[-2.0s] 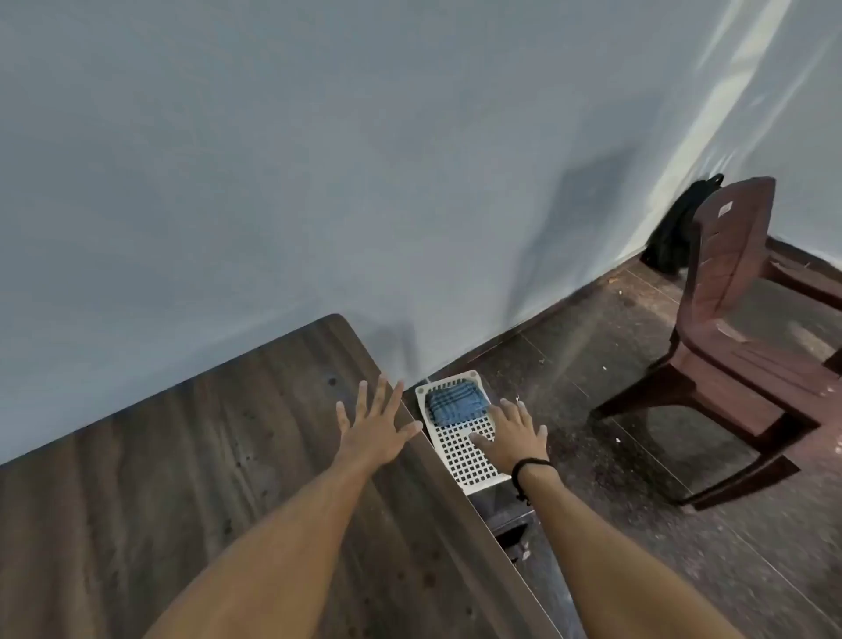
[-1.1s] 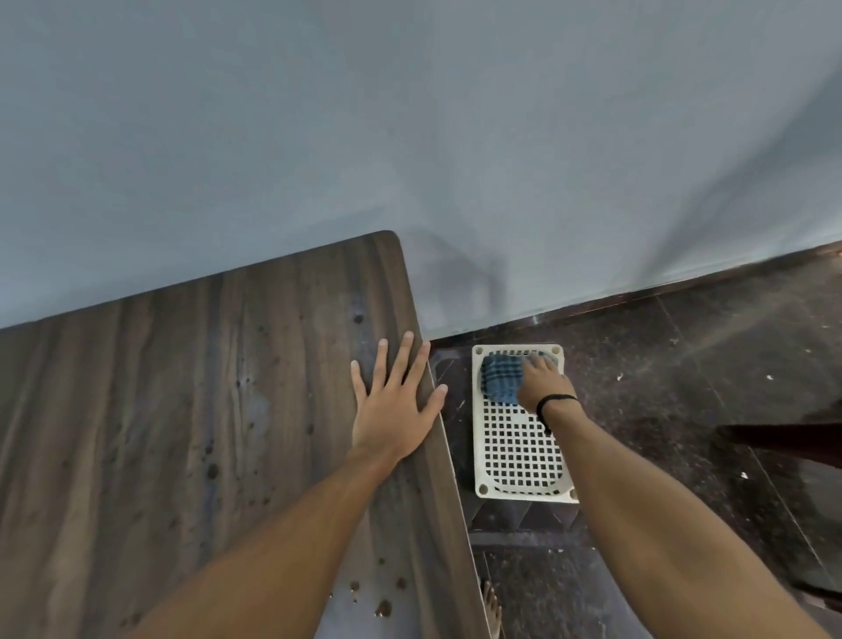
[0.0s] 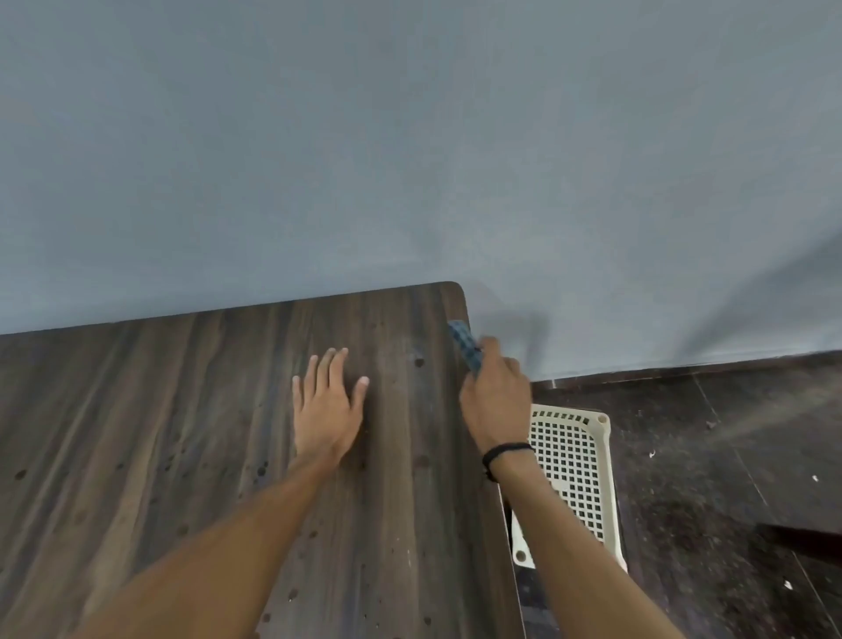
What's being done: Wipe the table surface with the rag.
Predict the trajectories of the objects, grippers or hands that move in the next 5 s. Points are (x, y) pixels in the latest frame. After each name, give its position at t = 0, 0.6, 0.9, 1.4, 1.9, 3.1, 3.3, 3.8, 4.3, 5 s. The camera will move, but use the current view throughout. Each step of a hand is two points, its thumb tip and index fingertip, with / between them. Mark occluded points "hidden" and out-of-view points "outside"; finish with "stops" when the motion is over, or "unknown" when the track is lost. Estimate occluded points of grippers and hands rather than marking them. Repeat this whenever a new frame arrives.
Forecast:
blue checkered rag: (467, 347) (448, 342) (451, 327) (422, 316) (439, 318) (387, 267) (411, 328) (422, 337) (428, 308) (430, 309)
right hand: (478, 373)/(478, 350) (416, 349)/(428, 320) (427, 330)/(442, 306) (398, 322)/(410, 296) (407, 314)/(414, 290) (409, 236)/(416, 228) (439, 322)/(444, 308) (400, 336)/(412, 310) (402, 302)/(424, 283) (404, 303)/(424, 283)

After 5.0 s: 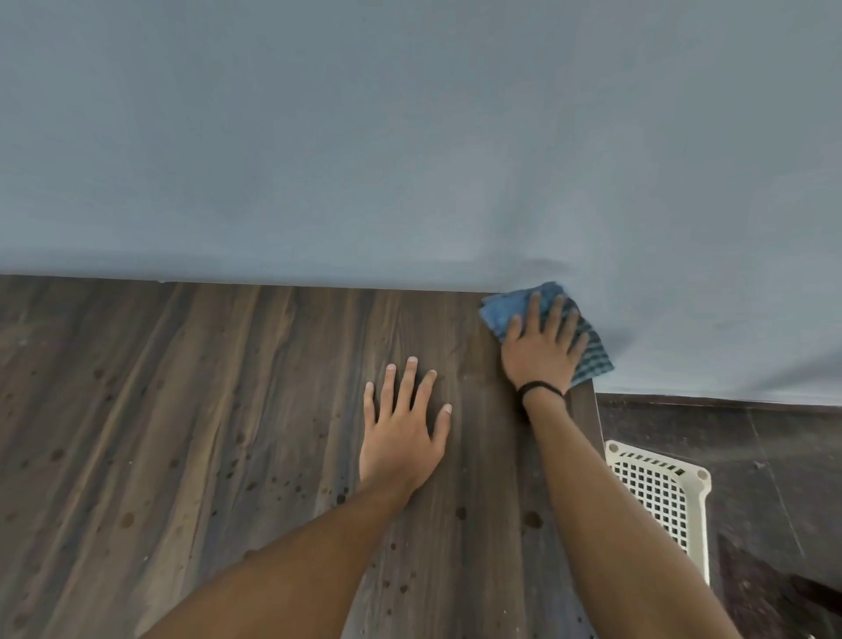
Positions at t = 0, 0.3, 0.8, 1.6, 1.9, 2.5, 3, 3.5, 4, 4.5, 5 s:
blue checkered rag: (545, 331) (548, 342) (528, 330) (556, 386) (560, 404) (550, 464) (550, 456) (568, 467) (528, 559) (546, 544) (546, 560)
left hand: (442, 408)/(426, 374) (442, 406)/(426, 373) (443, 407)/(427, 373) (443, 406)/(427, 373) (444, 406)/(428, 374) (443, 408)/(427, 375) (442, 407)/(427, 374) (443, 408)/(427, 376) (438, 428)/(428, 389) (425, 580)/(411, 522) (442, 596)/(416, 512)
right hand: (515, 319)/(537, 297) (525, 330)/(552, 310) (502, 324)/(520, 298) (538, 382)/(561, 354) (539, 406)/(558, 373) (525, 466)/(546, 428) (519, 446)/(548, 415) (551, 464)/(576, 429) (507, 577)/(508, 517) (520, 553)/(529, 498) (516, 573)/(519, 515)

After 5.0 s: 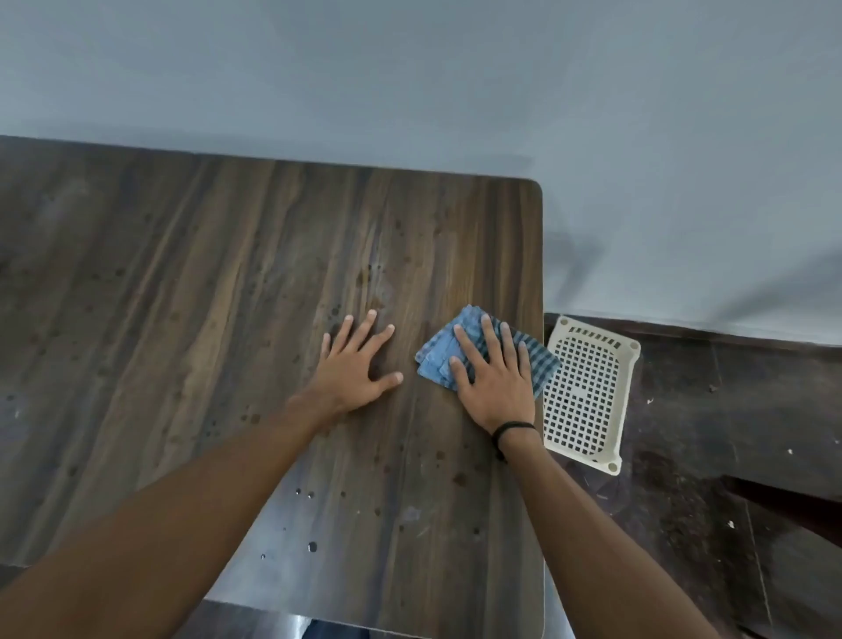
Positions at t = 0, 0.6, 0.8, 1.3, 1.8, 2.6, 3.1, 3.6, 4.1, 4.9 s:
blue checkered rag: (483, 354) (479, 382) (502, 383) (460, 432) (494, 408) (459, 499) (493, 468) (461, 580) (477, 531) (425, 574)
left hand: (403, 373)/(390, 324) (380, 443)/(383, 340) (384, 475)/(383, 368) (381, 478)/(384, 369) (381, 479)/(384, 369) (382, 481)/(384, 370) (356, 518)/(366, 402) (357, 519)/(366, 398) (353, 520)/(368, 399) (323, 529)/(331, 410)
right hand: (459, 360)/(467, 327) (453, 388)/(460, 351) (481, 385)/(493, 351) (440, 443)/(436, 402) (475, 410)/(489, 376) (443, 512)/(439, 465) (481, 479)/(486, 436) (450, 601)/(430, 553) (473, 551)/(468, 501) (410, 614)/(387, 568)

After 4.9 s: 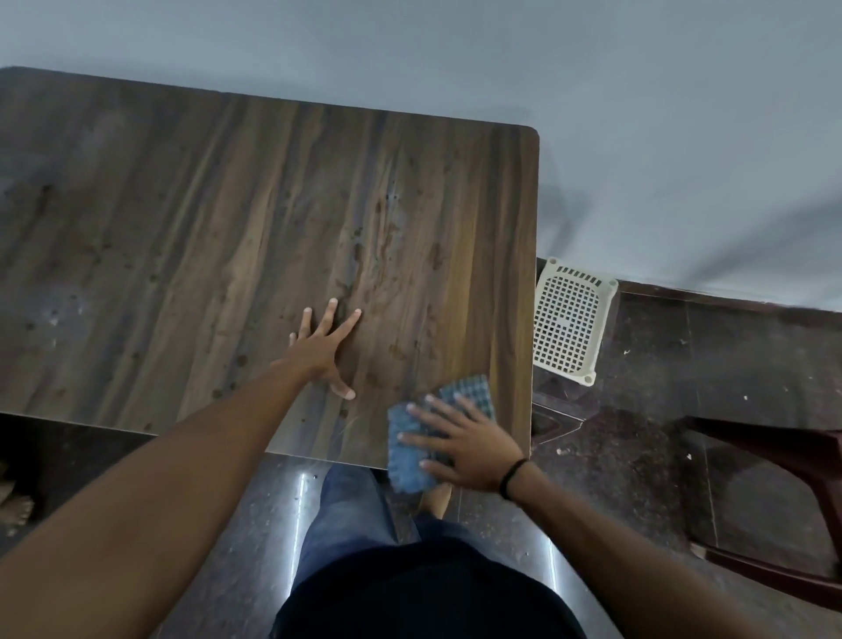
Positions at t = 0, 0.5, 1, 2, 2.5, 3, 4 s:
blue checkered rag: (435, 430) (451, 385) (434, 376) (430, 374) (442, 352) (414, 419) (439, 350)
left hand: (351, 402)/(355, 312) (348, 403)/(354, 312) (350, 401)/(356, 311) (350, 401)/(355, 311) (349, 401)/(355, 312) (337, 391)/(346, 306) (337, 391)/(345, 304)
right hand: (424, 456)/(404, 426) (424, 396)/(428, 360) (417, 390)/(409, 355) (409, 391)/(406, 356) (407, 365)/(419, 331) (401, 456)/(384, 421) (404, 368)/(411, 332)

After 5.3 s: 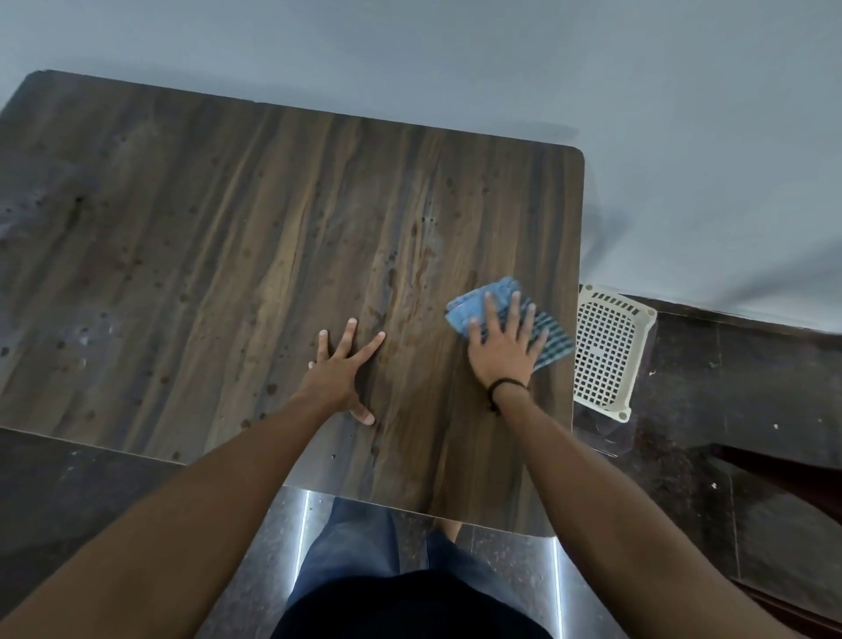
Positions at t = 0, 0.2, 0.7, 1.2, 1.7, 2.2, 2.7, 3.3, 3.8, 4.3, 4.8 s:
blue checkered rag: (507, 324) (467, 337) (495, 298) (458, 283) (517, 226) (472, 221) (503, 182) (481, 154) (481, 149) (463, 177) (469, 146)
left hand: (368, 425)/(378, 335) (373, 416)/(380, 331) (368, 341)/(377, 260) (369, 338)/(380, 253) (369, 337)/(381, 251) (384, 304)/(384, 228) (383, 268)/(382, 195) stops
right hand: (471, 323)/(487, 296) (447, 354)/(444, 322) (462, 289)/(485, 269) (438, 299)/(437, 270) (489, 222)/(506, 205) (446, 230)/(454, 206) (474, 181)/(489, 166) (453, 158)/(465, 141) (450, 142)/(469, 128) (437, 181)/(451, 162) (440, 148)/(453, 134)

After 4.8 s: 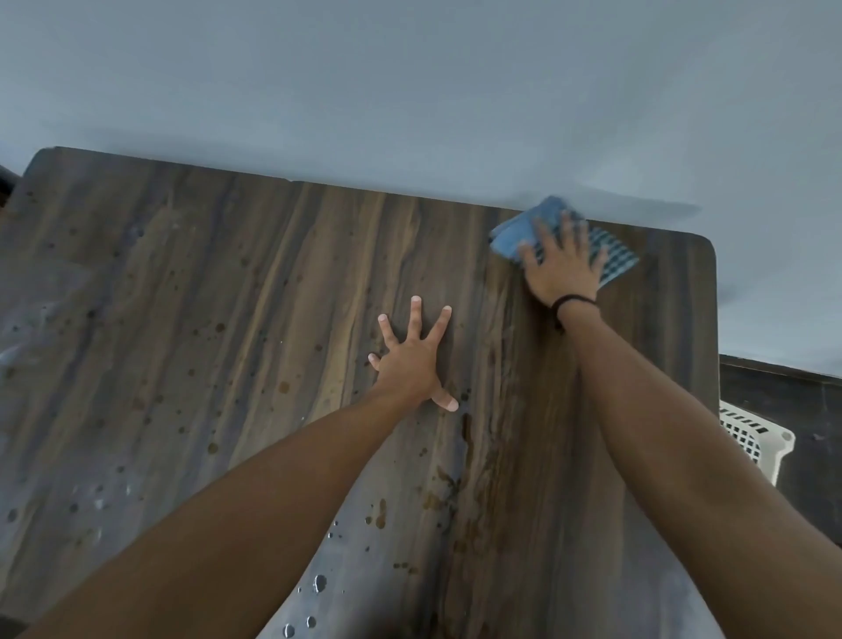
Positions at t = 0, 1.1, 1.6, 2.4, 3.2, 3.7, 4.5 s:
blue checkered rag: (560, 242) (526, 287) (516, 238) (485, 377) (468, 282) (482, 382) (486, 382)
left hand: (451, 413)/(446, 310) (389, 394)/(383, 297) (389, 393)/(383, 296) (388, 394)/(383, 296) (389, 393)/(383, 295) (389, 395)/(384, 297) (387, 406)/(382, 309)
right hand: (522, 247)/(537, 222) (494, 300)/(503, 267) (480, 240)/(498, 213) (455, 399)/(464, 358) (440, 300)/(445, 267) (455, 406)/(458, 364) (455, 393)/(470, 356)

